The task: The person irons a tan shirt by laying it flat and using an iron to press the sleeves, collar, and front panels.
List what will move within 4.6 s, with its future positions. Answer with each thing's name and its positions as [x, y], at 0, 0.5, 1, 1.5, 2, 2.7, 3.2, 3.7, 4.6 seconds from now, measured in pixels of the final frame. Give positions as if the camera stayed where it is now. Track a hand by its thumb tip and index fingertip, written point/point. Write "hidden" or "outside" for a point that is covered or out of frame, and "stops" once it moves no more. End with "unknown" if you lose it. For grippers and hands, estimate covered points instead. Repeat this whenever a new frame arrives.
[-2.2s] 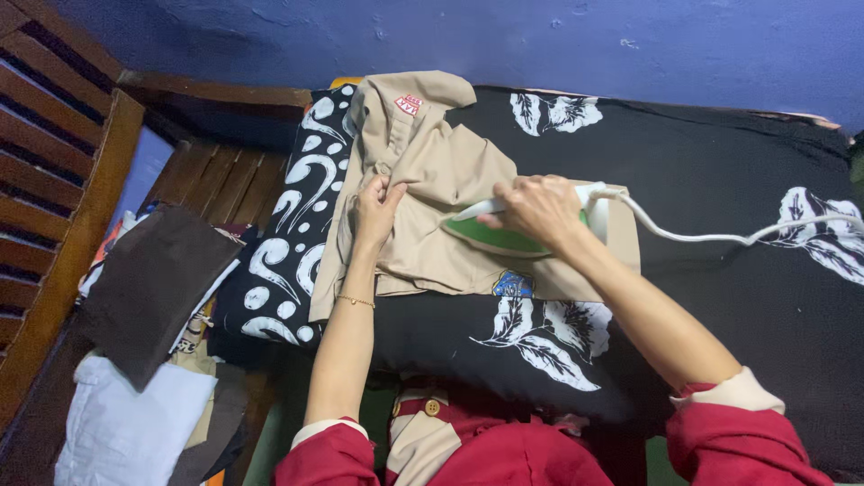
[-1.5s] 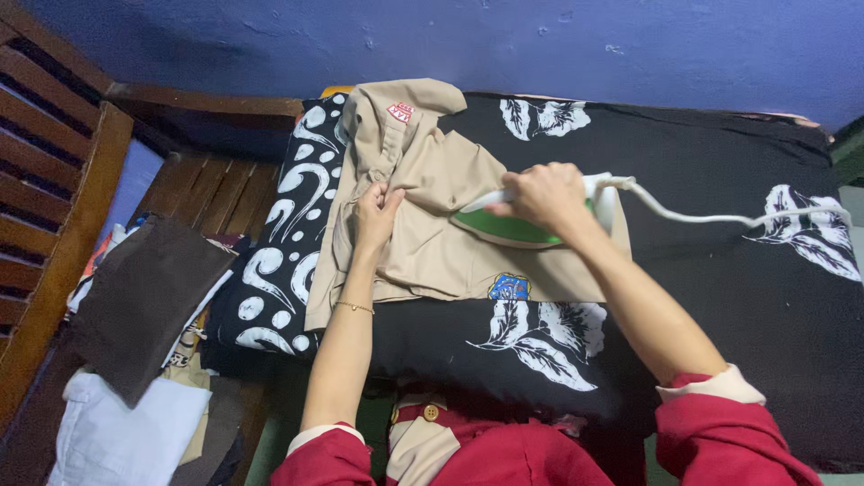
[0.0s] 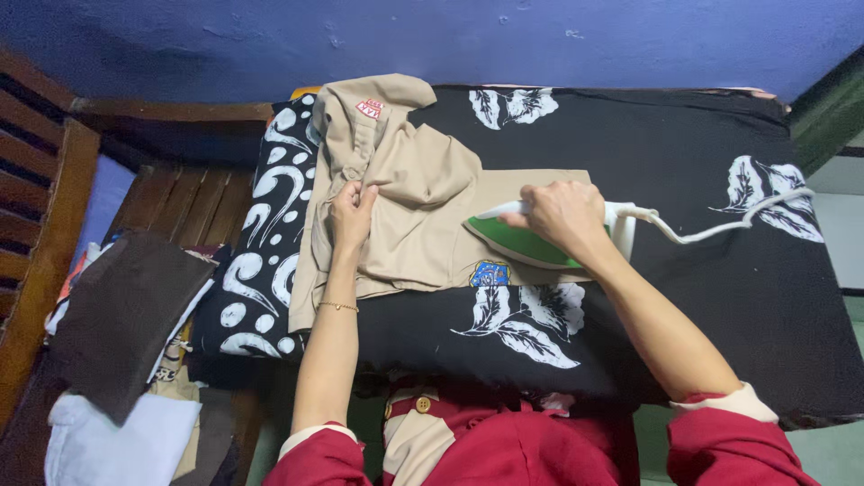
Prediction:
tan uniform shirt with badges: [416, 203] [413, 202] [415, 201] [416, 200] [417, 201] [419, 202] [413, 202] [421, 203] [413, 259]
green and white iron: [547, 234] [523, 246] [487, 263] [573, 237] [526, 192] [565, 199] [653, 157] [654, 164] [654, 164]
left hand: [374, 187]/[368, 197] [370, 186]/[368, 193] [368, 185]/[364, 199] [368, 186]/[365, 198] [374, 185]/[369, 195] [368, 189]/[365, 196] [342, 206]/[336, 204] [452, 408]/[441, 396] [372, 250]/[346, 243]
right hand: [499, 222]/[532, 203] [480, 234]/[511, 214] [441, 256]/[477, 238] [524, 215]/[565, 209] [483, 189]/[506, 166] [518, 181]/[554, 171] [602, 140]/[636, 121] [427, 283]/[427, 258] [440, 349]/[437, 347]

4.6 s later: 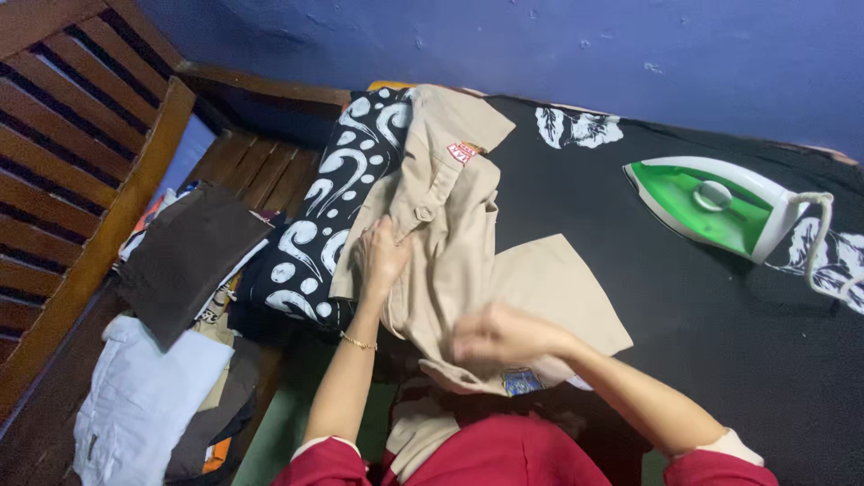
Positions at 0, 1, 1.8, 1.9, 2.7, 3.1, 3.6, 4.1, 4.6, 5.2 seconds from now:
tan uniform shirt with badges: [452, 250] [515, 224] [536, 172] [524, 183] [500, 202] [506, 203] [511, 200] [501, 203] stops
green and white iron: [713, 204] [713, 204] [713, 204] [713, 204] [713, 204] [713, 204] [713, 204] [713, 204] [723, 226] [674, 284]
left hand: [413, 234]/[390, 222] [452, 264]/[431, 208] [402, 108]/[418, 91] [391, 140]/[402, 136] [402, 245]/[407, 237] [449, 242]/[435, 241] [444, 237]/[431, 240] [477, 212]/[453, 163] [466, 204]/[478, 179] [468, 207]/[461, 165]
right hand: [463, 341]/[460, 339] [680, 126]/[679, 129] [639, 281]/[651, 280] [607, 305]/[619, 298] [681, 284]/[700, 285] [693, 285]/[714, 293] [687, 320]/[708, 306] [696, 183]/[728, 170] [705, 193]/[743, 188] [631, 248]/[672, 251]

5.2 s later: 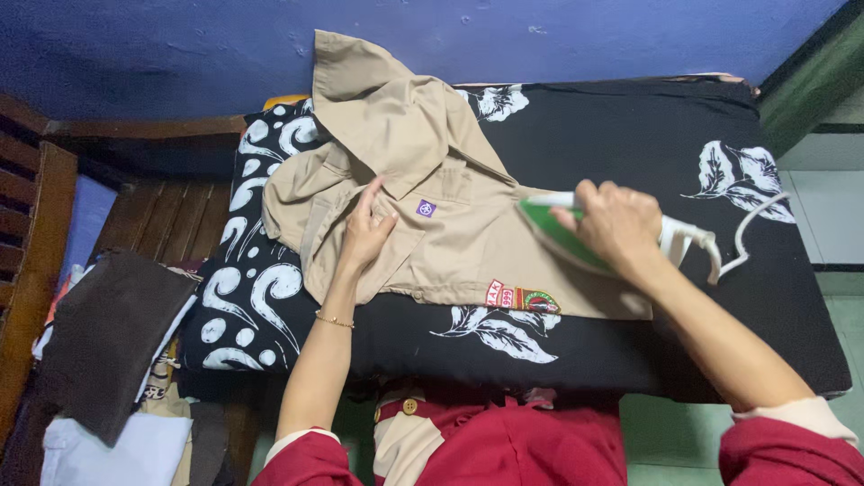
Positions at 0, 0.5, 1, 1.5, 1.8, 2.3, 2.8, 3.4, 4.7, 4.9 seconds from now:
green and white iron: [599, 236] [550, 257] [521, 231] [542, 228] [621, 224] [540, 220] [621, 259] [517, 296] [482, 277] [512, 283]
left hand: [395, 214]/[376, 175] [384, 234]/[371, 232] [380, 246]/[360, 248] [380, 247]/[361, 253] [380, 248]/[363, 253] [377, 247]/[361, 255] [383, 258]/[365, 265] [371, 254]/[359, 266] [388, 222]/[358, 185] [380, 224]/[365, 189]
right hand: [551, 213]/[589, 206] [503, 252]/[534, 228] [473, 235]/[499, 208] [494, 211]/[528, 196] [569, 205]/[610, 196] [495, 207]/[532, 190] [568, 238]/[608, 227] [469, 290]/[502, 265] [437, 267]/[472, 251] [466, 267]/[503, 253]

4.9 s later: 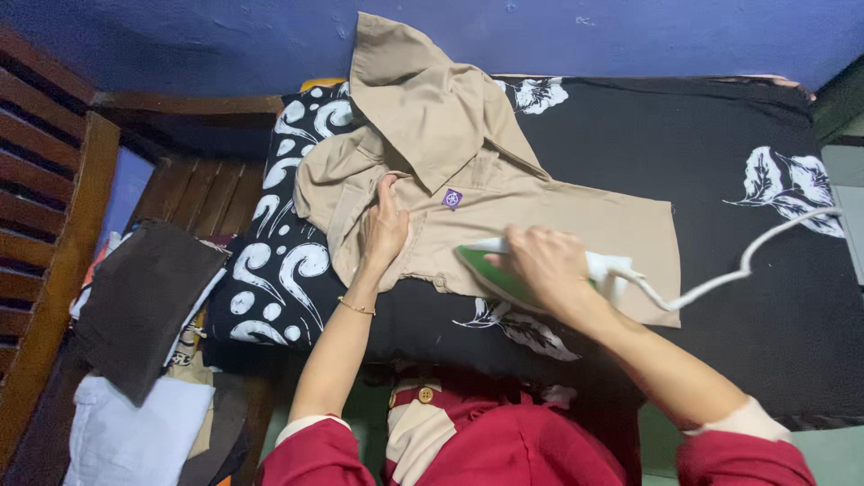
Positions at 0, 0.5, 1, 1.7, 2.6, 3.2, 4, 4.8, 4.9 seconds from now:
green and white iron: [535, 275] [572, 235] [534, 228] [569, 208] [674, 280] [622, 211] [653, 231] [539, 219] [568, 217]
right hand: [489, 256]/[527, 244] [521, 226]/[560, 210] [486, 213]/[521, 201] [522, 185]/[559, 180] [622, 252]/[667, 246] [570, 194]/[612, 180] [601, 213]/[646, 199] [492, 203]/[527, 189] [521, 200]/[559, 189]

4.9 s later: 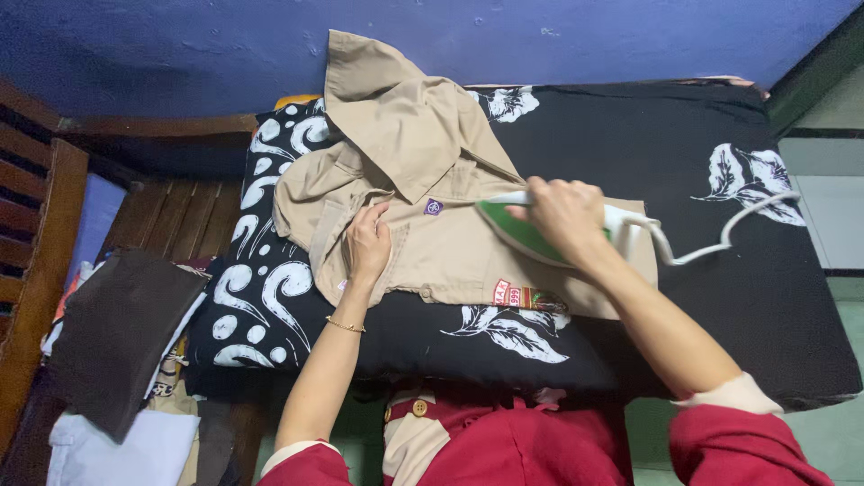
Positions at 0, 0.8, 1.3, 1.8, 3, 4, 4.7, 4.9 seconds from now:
green and white iron: [553, 227] [550, 235] [490, 247] [607, 253] [569, 297] [521, 246] [652, 198] [652, 169]
left hand: [379, 221]/[385, 205] [379, 220]/[385, 204] [377, 220]/[383, 205] [378, 219]/[383, 203] [379, 218]/[384, 201] [378, 221]/[382, 205] [420, 289]/[420, 268] [424, 301]/[428, 276]
right hand: [507, 213]/[542, 200] [504, 231]/[537, 207] [444, 236]/[473, 212] [553, 231]/[590, 217] [513, 277]/[552, 264] [470, 228]/[505, 211] [608, 169]/[649, 167] [606, 146]/[646, 132]

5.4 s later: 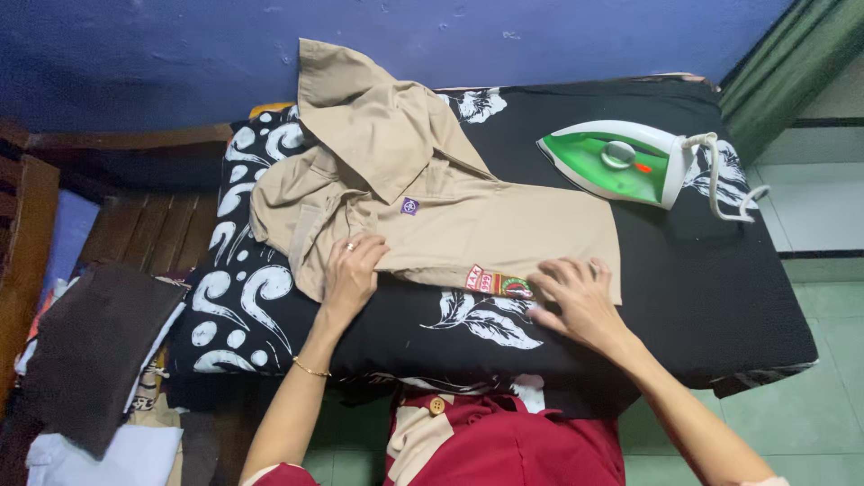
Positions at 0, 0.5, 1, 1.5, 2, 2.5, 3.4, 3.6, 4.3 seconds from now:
tan uniform shirt with badges: [410, 204] [413, 197] [398, 190] [386, 303] [434, 226] [446, 231] [425, 232] stops
green and white iron: [618, 162] [618, 162] [618, 162] [618, 162] [618, 162] [628, 157] [503, 171] [531, 175] [507, 169]
left hand: [369, 265]/[384, 248] [358, 231]/[370, 216] [333, 202]/[348, 189] [308, 312]/[319, 310] [438, 146]/[431, 133] [435, 152]/[430, 118] [363, 199]/[353, 193] stops
right hand: [533, 313]/[535, 278] [527, 284]/[534, 267] [530, 260]/[532, 252] [558, 339]/[554, 344] [622, 220]/[636, 212] [595, 141]/[628, 126] [464, 155]/[491, 145] [491, 159]/[521, 150] [467, 155]/[496, 145]

